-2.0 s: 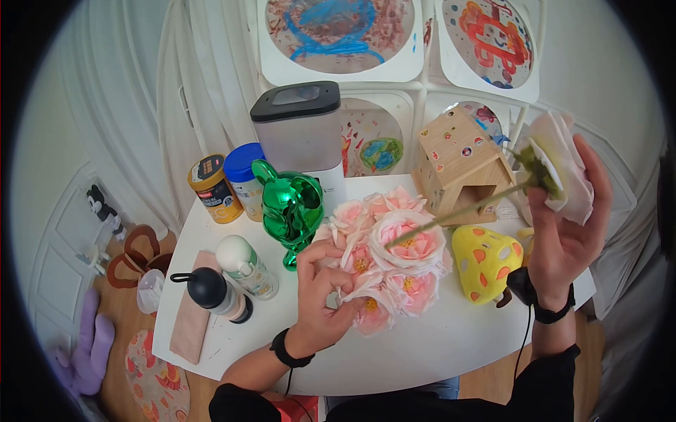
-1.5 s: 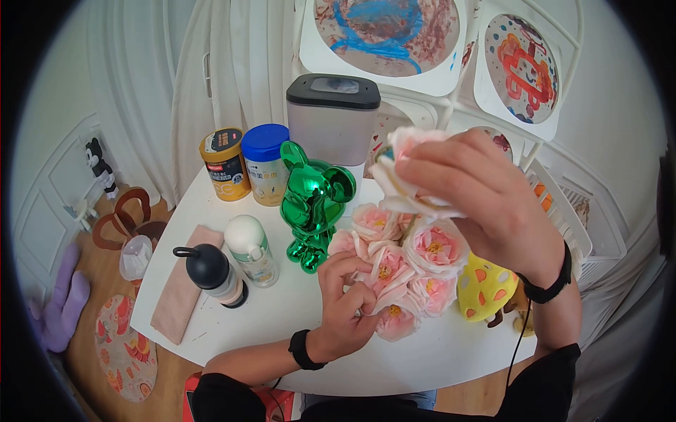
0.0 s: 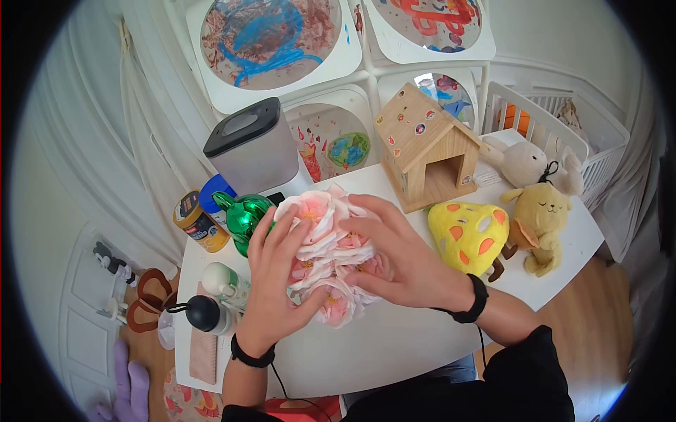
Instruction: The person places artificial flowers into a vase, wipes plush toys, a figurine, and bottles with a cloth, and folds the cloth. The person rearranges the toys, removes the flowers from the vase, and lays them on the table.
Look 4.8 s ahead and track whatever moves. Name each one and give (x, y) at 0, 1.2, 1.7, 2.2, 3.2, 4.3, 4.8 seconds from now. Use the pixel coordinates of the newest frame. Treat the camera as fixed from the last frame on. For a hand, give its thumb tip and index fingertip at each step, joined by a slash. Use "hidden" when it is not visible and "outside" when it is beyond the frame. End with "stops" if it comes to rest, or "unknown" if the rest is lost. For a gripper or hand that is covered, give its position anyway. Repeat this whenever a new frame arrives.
single pink artificial flower: (311, 218) (299, 222) (307, 252) (311, 244) (335, 246) hidden hidden
bunch of pink artificial flowers: (330, 258) (340, 253) (348, 272) (350, 269) (357, 279) (358, 229) (356, 221)
clear glass vase: hidden (394, 289) hidden hidden hidden (370, 285) (368, 276)
left hand: (320, 286)/(305, 223) (287, 260)/(285, 234) (271, 260)/(260, 227) (320, 250)/(315, 219) (338, 240)/(331, 212) (370, 273)/(363, 250) (365, 265)/(357, 240)
right hand: (357, 267)/(348, 218) (399, 268)/(402, 236) (425, 287)/(426, 273) (371, 317)/(367, 307) (379, 259)/(373, 250) (372, 271)/(371, 242) (375, 262)/(372, 238)

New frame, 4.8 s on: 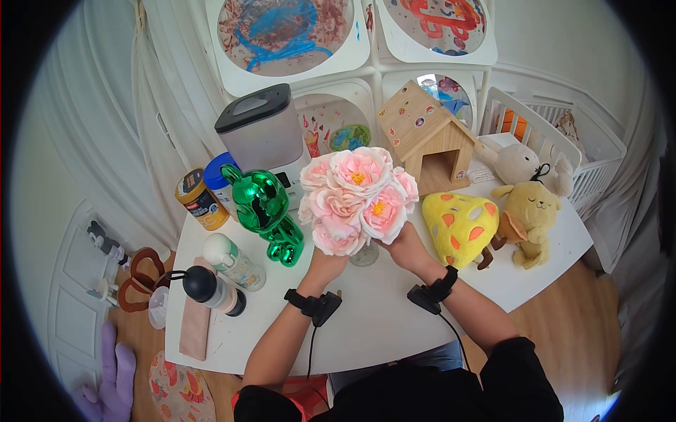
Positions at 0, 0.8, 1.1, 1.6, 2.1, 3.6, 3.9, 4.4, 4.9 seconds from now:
bunch of pink artificial flowers: (356, 198) (348, 167) (342, 144) (343, 133) stops
clear glass vase: (363, 254) (364, 225) hidden hidden hidden (352, 175) stops
pink ribbed cloth: (195, 321) (195, 321) (195, 321) (195, 321) (195, 321) (195, 321) (195, 321) (192, 311) (235, 355)
left hand: (361, 242)/(355, 219) (370, 202)/(361, 184) (363, 169)/(355, 158) (363, 158)/(352, 149) (363, 158)/(355, 149) (382, 229)/(371, 216) (357, 350)/(354, 313) (204, 340)/(196, 334) (224, 352)/(232, 344)
right hand: (371, 240)/(369, 218) (449, 321)/(444, 309) (454, 323)/(447, 317) (454, 319)/(448, 314) (452, 319)/(446, 315) (449, 321)/(444, 315) (444, 319)/(439, 313) (415, 330)/(407, 327) (407, 330)/(397, 322)

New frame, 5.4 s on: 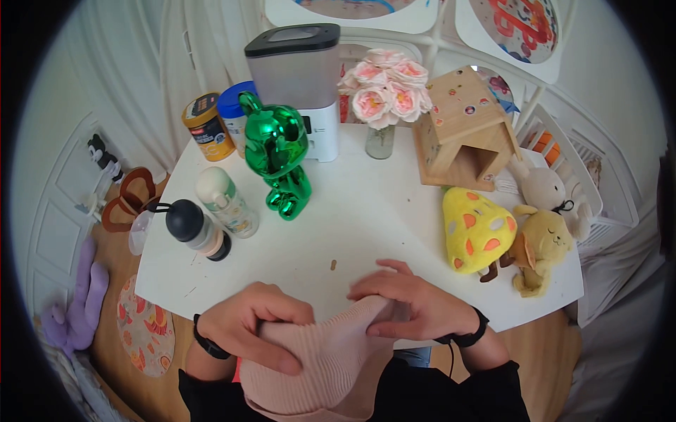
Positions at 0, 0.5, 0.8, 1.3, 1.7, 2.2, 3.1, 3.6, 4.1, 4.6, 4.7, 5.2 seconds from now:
pink ribbed cloth: (319, 361) (360, 281) (361, 252) (348, 258) (353, 257) (353, 259) (355, 271) (362, 279) (361, 239) (371, 167) (377, 175) (398, 167)
left hand: (293, 371)/(297, 346) (252, 277)/(252, 239) (293, 270)/(296, 237) (293, 270)/(298, 256) (289, 261)/(294, 256) (282, 246)/(286, 241) (287, 327)/(294, 314) (346, 256)/(341, 237) (355, 209)/(362, 199) (363, 158)/(361, 133) (366, 165)/(364, 139) (361, 166)/(357, 149)
right hand: (376, 327)/(359, 287) (462, 257)/(456, 233) (433, 251)/(431, 228) (408, 242)/(406, 236) (417, 237)/(412, 232) (410, 232)/(410, 234) (435, 290)/(434, 286) (408, 237)/(408, 227) (439, 178)/(436, 174) (438, 156)/(424, 152) (438, 154)/(426, 148) (444, 161)/(450, 131)

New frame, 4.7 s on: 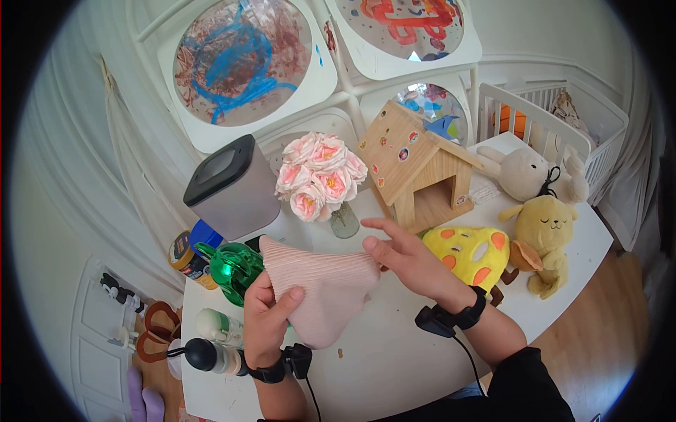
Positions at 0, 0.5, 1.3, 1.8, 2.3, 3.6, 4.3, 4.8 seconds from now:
pink ribbed cloth: (320, 286) (335, 270) (330, 283) (487, 215) (483, 263) (342, 286) (337, 289) (371, 299)
yellow spotted plush toy: (468, 257) (468, 257) (468, 257) (468, 257) (435, 282) hidden (376, 299) (346, 303)
left hand: (297, 290)/(293, 263) (303, 284)/(296, 268) (286, 278)/(259, 242) (378, 278)/(380, 263) (421, 257)/(424, 252) (362, 308)/(369, 293) (329, 279)/(339, 272) (314, 270)/(329, 271)
right hand: (366, 243)/(364, 231) (370, 251)/(368, 214) (364, 287)/(342, 245) (508, 247)/(513, 196) (470, 292)/(465, 259) (338, 336)/(308, 302) (340, 323)/(310, 278) (375, 340)/(349, 303)

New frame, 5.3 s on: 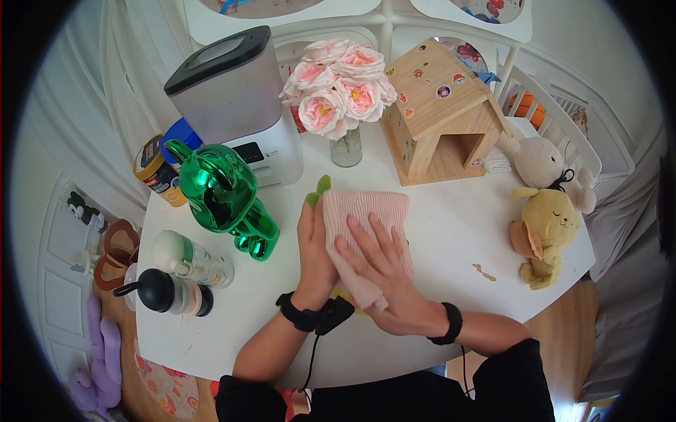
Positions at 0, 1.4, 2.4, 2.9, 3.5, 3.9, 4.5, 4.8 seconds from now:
pink ribbed cloth: (367, 241) (429, 115) (351, 239) (377, 201) (345, 242) (372, 204) (350, 225) (380, 178)
yellow spotted plush toy: (354, 258) (389, 207) (322, 215) (338, 267) (326, 250) (359, 269) (345, 262) (352, 258)
left hand: (321, 201)/(336, 204) (311, 285)/(312, 153) (252, 195)/(300, 185) (240, 202)/(303, 182) (281, 234)/(313, 197) (283, 217)/(322, 183) (263, 214)/(298, 193) (241, 209)/(303, 207)
right hand: (354, 294)/(336, 243) (433, 136)/(409, 128) (367, 336)/(305, 288) (374, 286)/(335, 219) (349, 330)/(289, 286) (370, 281)/(334, 195) (354, 303)/(305, 235) (379, 211)/(357, 157)

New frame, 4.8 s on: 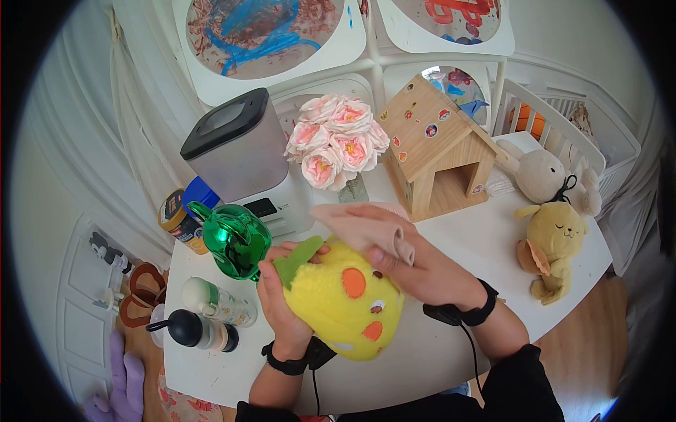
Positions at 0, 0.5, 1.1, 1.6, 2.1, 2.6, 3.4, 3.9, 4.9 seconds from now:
pink ribbed cloth: (364, 230) (397, 209) (396, 206) (373, 234) (373, 265) (408, 229) (346, 299) (448, 191) (424, 182)
yellow spotted plush toy: (343, 298) (337, 282) (338, 221) (345, 208) (360, 201) (381, 235) (364, 208) (402, 263) (352, 226)
left hand: (255, 263)/(305, 258) (231, 262)/(283, 241) (292, 242)/(334, 223) (348, 265)/(338, 223) (362, 280)/(346, 236) (385, 305)/(371, 250) (363, 299)/(348, 250) (384, 319)/(368, 245) (319, 285)/(327, 242)
right hand: (363, 258)/(346, 213) (379, 223)/(362, 211) (376, 251)/(363, 196) (368, 294)/(332, 233) (362, 322)/(322, 274) (386, 281)/(364, 221) (341, 353)/(302, 316) (448, 214)/(440, 172) (431, 206)/(425, 169)

